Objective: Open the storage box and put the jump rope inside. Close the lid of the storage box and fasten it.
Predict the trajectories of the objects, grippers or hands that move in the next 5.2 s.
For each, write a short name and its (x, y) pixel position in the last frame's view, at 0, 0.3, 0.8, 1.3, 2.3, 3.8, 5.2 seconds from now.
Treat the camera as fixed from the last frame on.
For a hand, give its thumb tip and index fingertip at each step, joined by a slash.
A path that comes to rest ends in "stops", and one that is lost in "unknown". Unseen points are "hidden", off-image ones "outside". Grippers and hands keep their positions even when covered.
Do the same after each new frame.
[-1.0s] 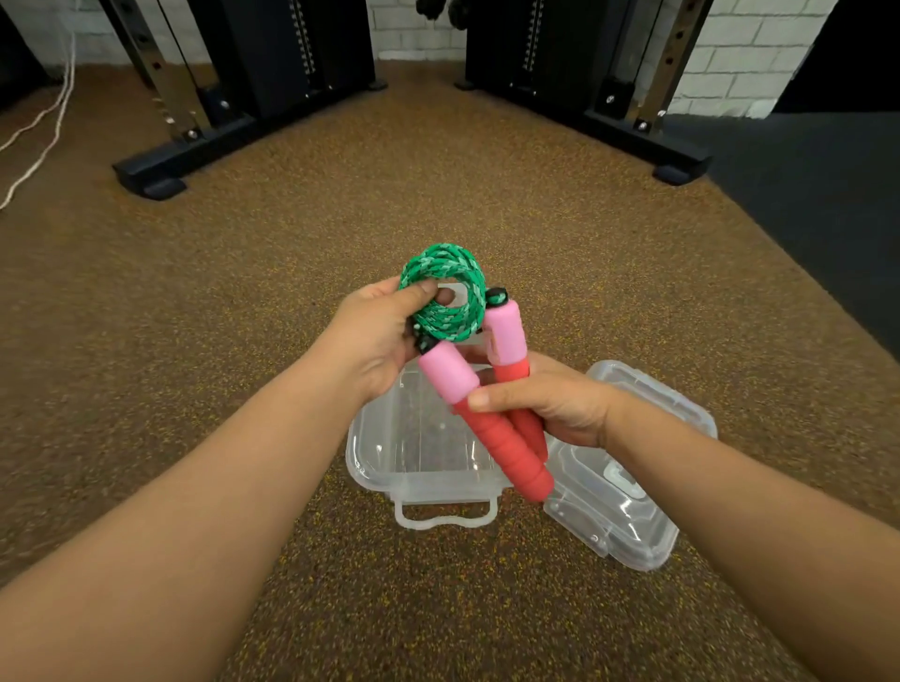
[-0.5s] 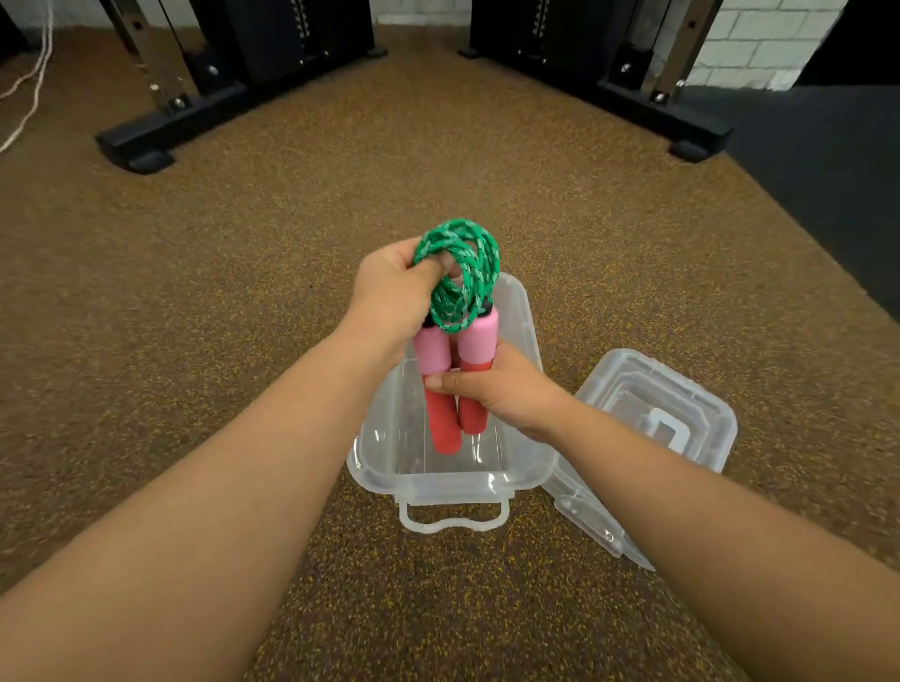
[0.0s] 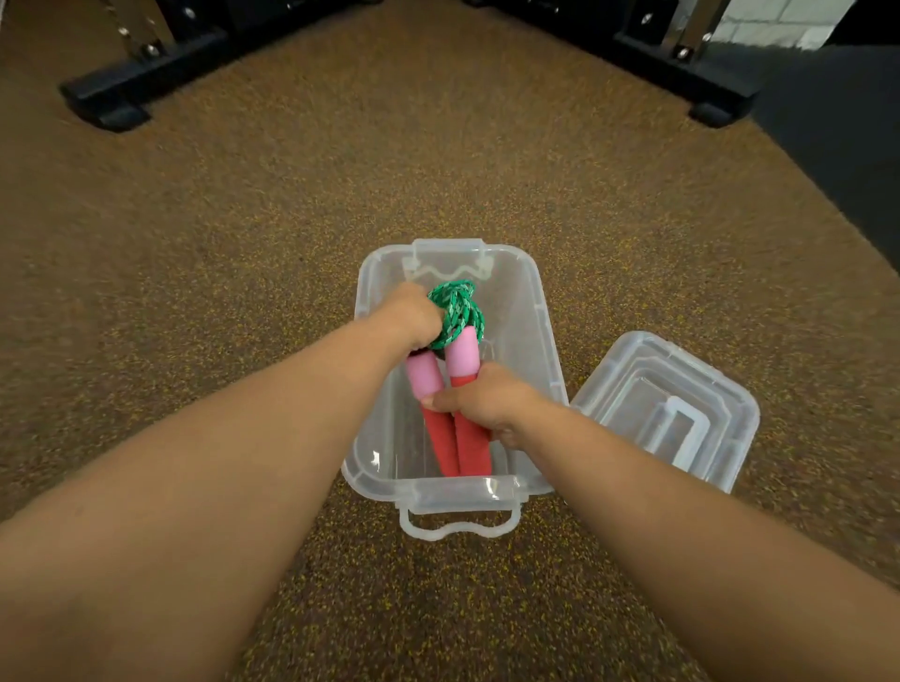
green jump rope with red and pink handles: (450, 370) (453, 383) stops
clear plastic lid with white handle: (661, 429) (661, 429) (661, 429) (661, 429) (673, 443) (451, 351) (451, 376)
left hand: (436, 312)/(435, 312) (436, 333)/(428, 330) (438, 346)/(415, 335) (512, 280)/(507, 242) (626, 446)/(581, 390) (374, 381)/(375, 385) (477, 589)/(463, 415)
right hand: (420, 402)/(438, 386) (460, 404)/(483, 369) (472, 408)/(493, 339) (584, 292)/(576, 238) (698, 494)/(729, 448) (544, 366)/(512, 335) (534, 445)/(512, 475)

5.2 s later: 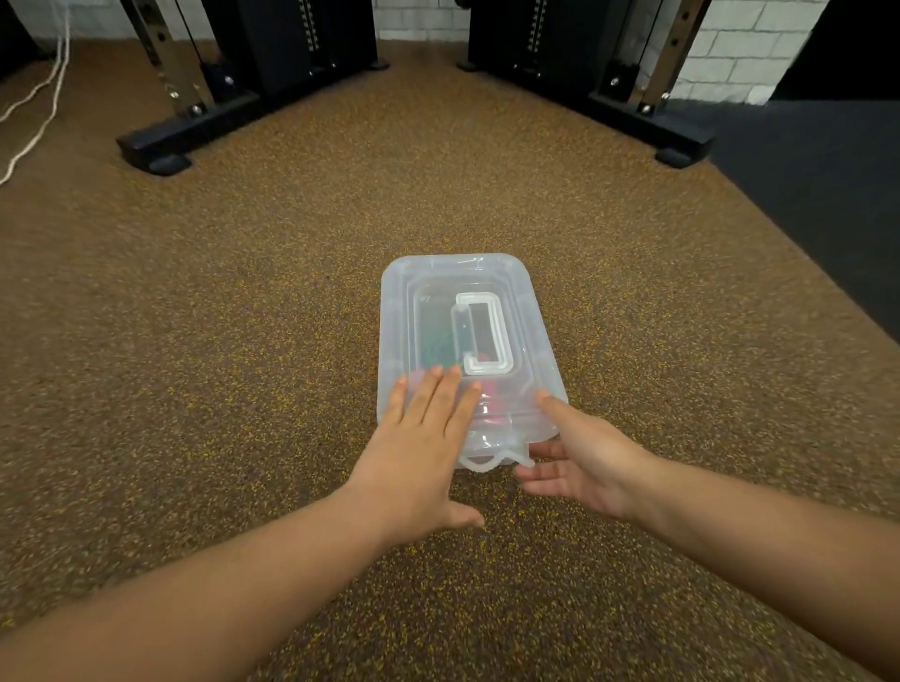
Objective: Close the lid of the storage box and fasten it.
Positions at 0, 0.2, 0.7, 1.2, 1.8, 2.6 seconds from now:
left hand: (492, 507)/(478, 371) (478, 454)/(484, 356) (478, 454)/(483, 359) (458, 302)/(432, 268) (432, 240)/(412, 268) (457, 262)/(439, 250)
right hand: (532, 397)/(515, 422) (506, 417)/(560, 366) (504, 458)/(490, 366) (493, 300)/(505, 270) (476, 233)/(491, 265) (470, 264)/(470, 256)

